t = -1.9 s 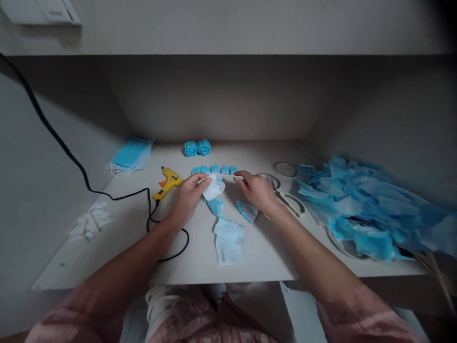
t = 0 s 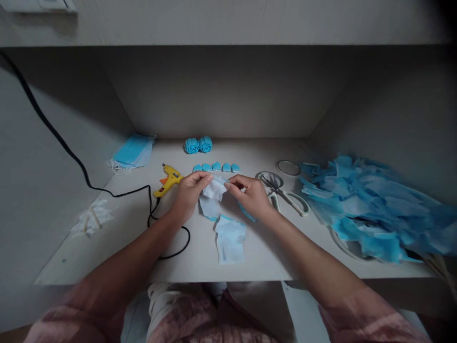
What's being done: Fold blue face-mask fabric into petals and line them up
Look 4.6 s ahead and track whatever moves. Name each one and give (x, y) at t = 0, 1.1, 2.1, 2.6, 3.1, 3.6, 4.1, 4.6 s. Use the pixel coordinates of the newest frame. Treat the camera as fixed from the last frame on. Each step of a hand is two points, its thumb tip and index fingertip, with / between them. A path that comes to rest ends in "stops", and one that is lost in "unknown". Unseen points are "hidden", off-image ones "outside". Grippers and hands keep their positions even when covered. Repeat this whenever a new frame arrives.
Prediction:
blue and white mask fabric piece: (216, 188) (222, 185) (221, 185) (225, 177) (221, 174) stops
left hand: (212, 177)/(212, 180) (215, 176)/(225, 180) (221, 184)/(222, 183) (213, 179)/(212, 184) (222, 188)/(221, 189) (218, 189)/(217, 191) (216, 183)/(215, 191) (220, 188)/(218, 189)
right hand: (226, 184)/(226, 190) (226, 186)/(231, 181) (236, 172)/(232, 184) (233, 175)/(236, 185) (226, 183)/(228, 187) (225, 184)/(229, 191) (227, 181)/(231, 188) (226, 182)/(226, 187)

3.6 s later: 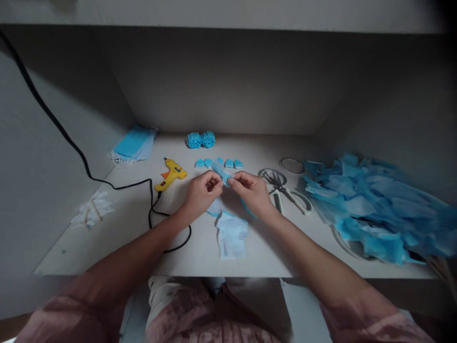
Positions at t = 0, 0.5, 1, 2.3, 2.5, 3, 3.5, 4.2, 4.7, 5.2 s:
blue and white mask fabric piece: (222, 172) (226, 172) (224, 171) (228, 171) (234, 169) (234, 170) (243, 163) (242, 202) (245, 156) (240, 162)
small white fabric scrap: hidden hidden hidden (225, 184) (224, 182) hidden hidden hidden (105, 195) hidden
left hand: (221, 184)/(220, 186) (220, 178)/(218, 186) (223, 183)/(221, 184) (223, 187)/(222, 189) (222, 185)/(220, 188) (210, 176)/(209, 185) (223, 203)/(220, 209) (202, 197)/(202, 201) (108, 199)/(99, 213) (108, 207)/(118, 199)
right hand: (228, 180)/(232, 187) (231, 176)/(235, 184) (230, 177)/(229, 182) (235, 173)/(236, 180) (242, 168)/(240, 174) (247, 165)/(243, 172) (254, 159)/(252, 165) (255, 202)/(255, 203) (256, 155)/(259, 158) (251, 162)/(249, 165)

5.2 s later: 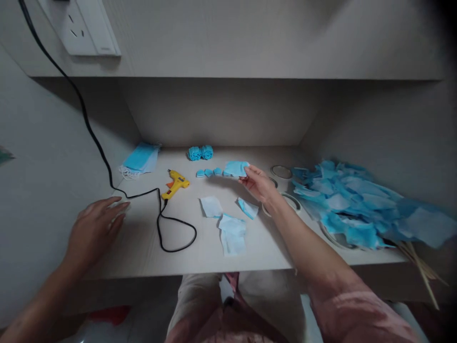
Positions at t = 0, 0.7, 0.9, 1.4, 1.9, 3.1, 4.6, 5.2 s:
blue and white mask fabric piece: (236, 170) (215, 182) (214, 180) (220, 176) (217, 179) (220, 188) (215, 186) (216, 184)
left hand: (124, 213)/(130, 206) (218, 187)/(219, 191) (216, 184)/(216, 190) (219, 182)/(222, 190) (214, 186)/(214, 194) (212, 185)/(213, 191) (210, 184)/(214, 181) (206, 180)/(209, 175)
right hand: (245, 168)/(244, 172) (226, 185)/(225, 187) (234, 176)/(225, 186) (226, 180)/(228, 187) (224, 183)/(226, 190) (222, 185)/(226, 192) (233, 175)/(225, 171) (223, 188)/(222, 172)

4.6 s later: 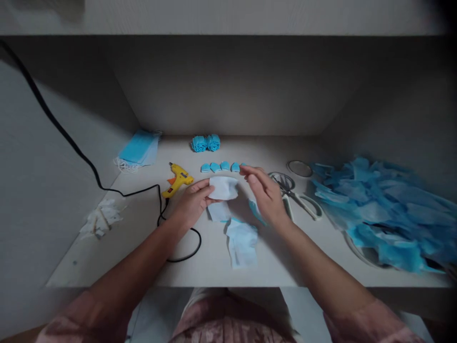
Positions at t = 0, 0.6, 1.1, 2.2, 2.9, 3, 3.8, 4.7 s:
blue and white mask fabric piece: (223, 188) (224, 186) (217, 180) (225, 180) (221, 185) (223, 189) (232, 184) (229, 194)
left hand: (217, 186)/(221, 181) (213, 181)/(216, 174) (215, 184)/(214, 172) (216, 182)/(214, 168) (220, 191)/(215, 169) (223, 195)/(221, 171) (223, 190)/(222, 177) (223, 191)/(221, 198)
right hand: (247, 179)/(237, 171) (232, 191)/(231, 169) (242, 186)/(235, 168) (235, 187)/(237, 189) (235, 185)/(233, 169) (231, 193)/(229, 169) (228, 193)/(231, 166) (228, 191)/(226, 176)

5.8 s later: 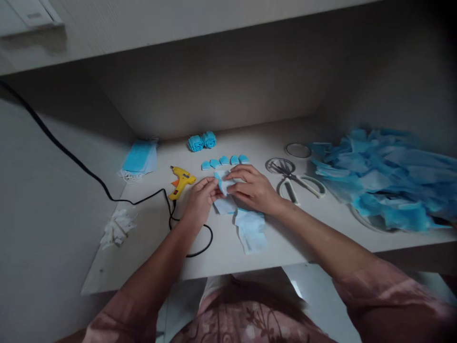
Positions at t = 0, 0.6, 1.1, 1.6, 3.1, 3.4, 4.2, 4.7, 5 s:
left hand: (220, 179)/(219, 182) (224, 182)/(221, 185) (226, 183)/(225, 183) (224, 182)/(223, 183) (225, 182)/(226, 180) (227, 183)/(227, 183) (226, 187)/(222, 174) (225, 183)/(229, 188) (227, 187)/(226, 198)
right hand: (231, 192)/(228, 195) (229, 195)/(224, 196) (228, 194)/(224, 195) (228, 185)/(230, 187) (228, 185)/(228, 186) (229, 183)/(228, 176) (229, 181)/(229, 188) (230, 182)/(233, 186) (232, 178)/(231, 182)

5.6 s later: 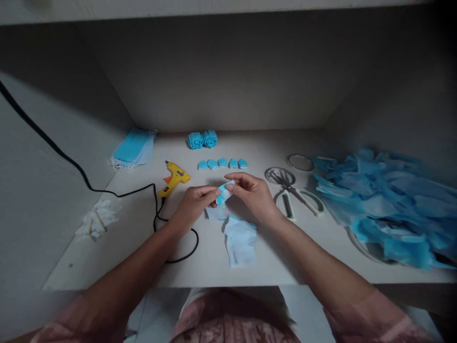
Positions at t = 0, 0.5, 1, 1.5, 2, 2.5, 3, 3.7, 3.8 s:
blue and white mask fabric piece: (224, 192) (216, 195) (214, 197) (216, 196) (218, 195) (227, 192) (225, 193) (217, 185) (217, 185)
left hand: (221, 191)/(220, 203) (216, 188)/(215, 195) (218, 186)/(217, 193) (217, 187)/(218, 193) (218, 187)/(215, 196) (221, 190)/(220, 197) (222, 190)/(220, 198) (216, 182)/(216, 191) (216, 182)/(215, 191)
right hand: (227, 186)/(226, 179) (228, 191)/(219, 194) (228, 194)/(216, 195) (220, 191)/(228, 203) (219, 195)/(224, 202) (224, 193)/(235, 199) unknown

